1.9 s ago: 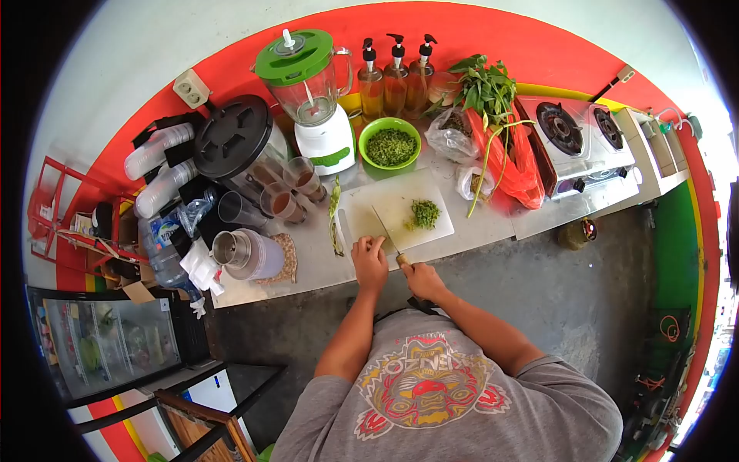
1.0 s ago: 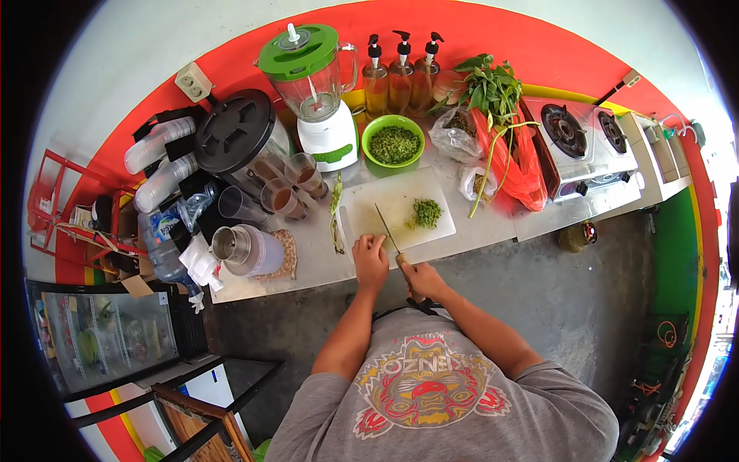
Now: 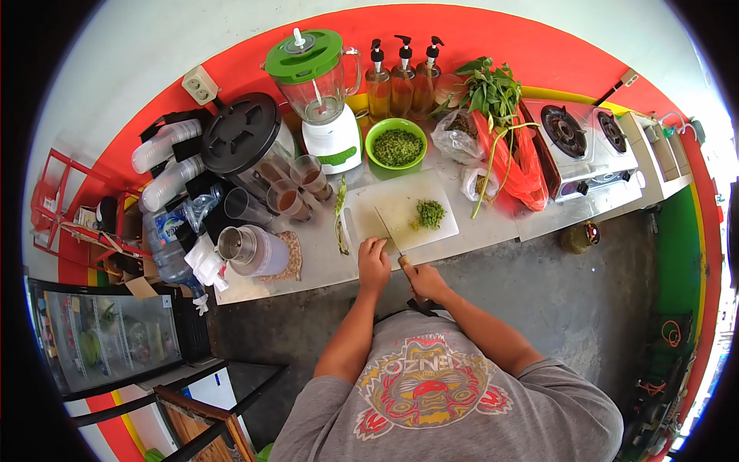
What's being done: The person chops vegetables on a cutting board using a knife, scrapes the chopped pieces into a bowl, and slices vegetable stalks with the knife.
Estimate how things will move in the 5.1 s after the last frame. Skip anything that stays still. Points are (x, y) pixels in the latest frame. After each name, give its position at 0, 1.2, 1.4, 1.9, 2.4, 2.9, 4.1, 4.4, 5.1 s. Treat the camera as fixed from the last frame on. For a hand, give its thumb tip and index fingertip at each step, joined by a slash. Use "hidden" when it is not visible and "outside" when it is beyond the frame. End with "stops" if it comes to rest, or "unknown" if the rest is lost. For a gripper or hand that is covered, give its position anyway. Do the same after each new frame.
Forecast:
wooden-handled kitchen knife: (394, 241) (391, 240) (389, 238) (389, 242) (412, 234) (420, 235) (399, 243) stops
right hand: (405, 266)/(412, 284) (406, 264)/(411, 280) (405, 262)/(415, 276) (405, 265)/(407, 282) (429, 258)/(434, 272) (432, 257)/(436, 271) (414, 264)/(419, 281) stops

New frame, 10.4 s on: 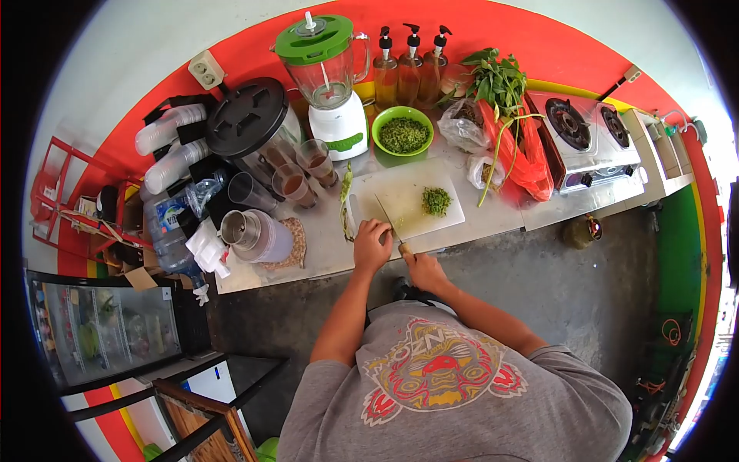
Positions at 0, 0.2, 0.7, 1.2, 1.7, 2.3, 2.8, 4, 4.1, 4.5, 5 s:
wooden-handled kitchen knife: (395, 231) (394, 231) (394, 230) (395, 231) (394, 233) (401, 232) (428, 221) (419, 232) (423, 229) (426, 226) (417, 229)
thin green stalk: (346, 225) (346, 225) (346, 225) (346, 225) (346, 225) (346, 225) (346, 225) (340, 225) (338, 227) (346, 218) (384, 227)
left hand: (389, 232)/(389, 229) (388, 232)/(388, 228) (388, 232)/(388, 228) (388, 231)/(387, 228) (388, 232)/(386, 231) (374, 238)/(373, 238) (368, 240)/(368, 239) (343, 234)/(340, 231) (340, 230)/(337, 228) (342, 212)/(339, 203) (387, 218)/(388, 216)
right hand: (405, 251)/(418, 258) (405, 252)/(411, 272) (406, 252)/(414, 267) (408, 253)/(411, 272) (406, 256)/(411, 276) (412, 257)/(418, 264) (437, 245)/(445, 249) (439, 255)/(443, 260) (443, 251)/(445, 258) (443, 245)/(443, 256) (431, 248)/(434, 264)

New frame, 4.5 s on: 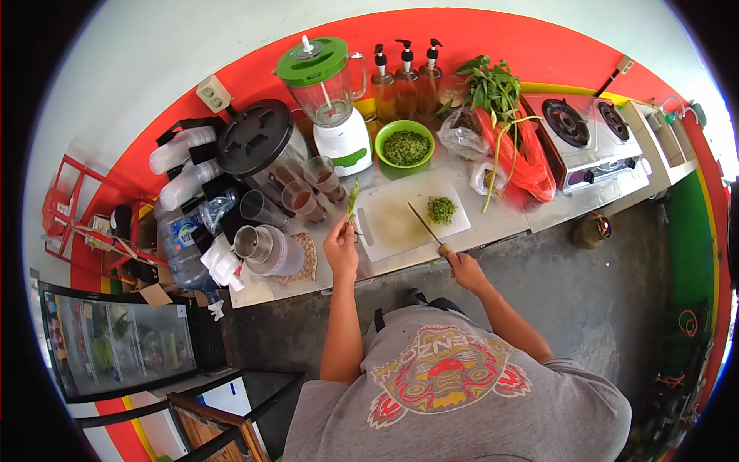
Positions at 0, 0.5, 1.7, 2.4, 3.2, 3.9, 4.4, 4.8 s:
wooden-handled kitchen knife: (433, 234) (424, 237) (422, 237) (418, 237) (415, 239) (414, 239) (411, 235) (410, 233)
thin green stalk: (353, 230) (391, 237) (406, 234) stops
left hand: (350, 224)/(347, 216) (393, 228)/(394, 226) (408, 233)/(409, 230) stops
right hand: (450, 251)/(451, 263) (438, 255)/(442, 271) (436, 259)/(439, 270) (430, 262)/(436, 274) (427, 263)/(432, 275) (425, 263)/(430, 277) (424, 257)/(431, 271) (424, 257)/(431, 267)

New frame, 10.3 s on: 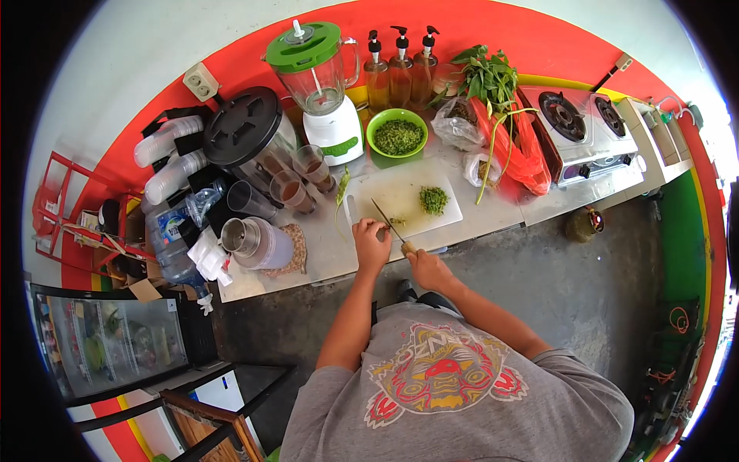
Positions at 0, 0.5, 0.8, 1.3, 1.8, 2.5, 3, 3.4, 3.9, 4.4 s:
wooden-handled kitchen knife: (395, 230) (395, 233) (395, 235) (392, 229) (395, 233) (427, 216) (408, 224) (432, 216) stops
green stalk with leafy tip: (342, 192) (342, 192) (342, 192) (342, 192) (342, 192) (342, 192) (342, 192) (347, 202) (351, 236) (362, 234)
left hand: (387, 232)/(385, 228) (385, 232)/(384, 228) (384, 232)/(382, 227) (381, 233)/(380, 229) (369, 235)/(368, 233) (369, 240)/(367, 236) (346, 237)/(343, 237) (347, 237)/(348, 229) (363, 235)/(362, 227) (400, 221)/(402, 218)
right hand: (406, 256)/(415, 259) (411, 259)/(421, 267) (411, 260)/(420, 266) (406, 251)/(415, 258) (413, 258)/(423, 263) (437, 246)/(442, 254) (428, 248)/(436, 255) (449, 241)/(456, 248) (454, 234)/(460, 244) (452, 242)/(454, 250)

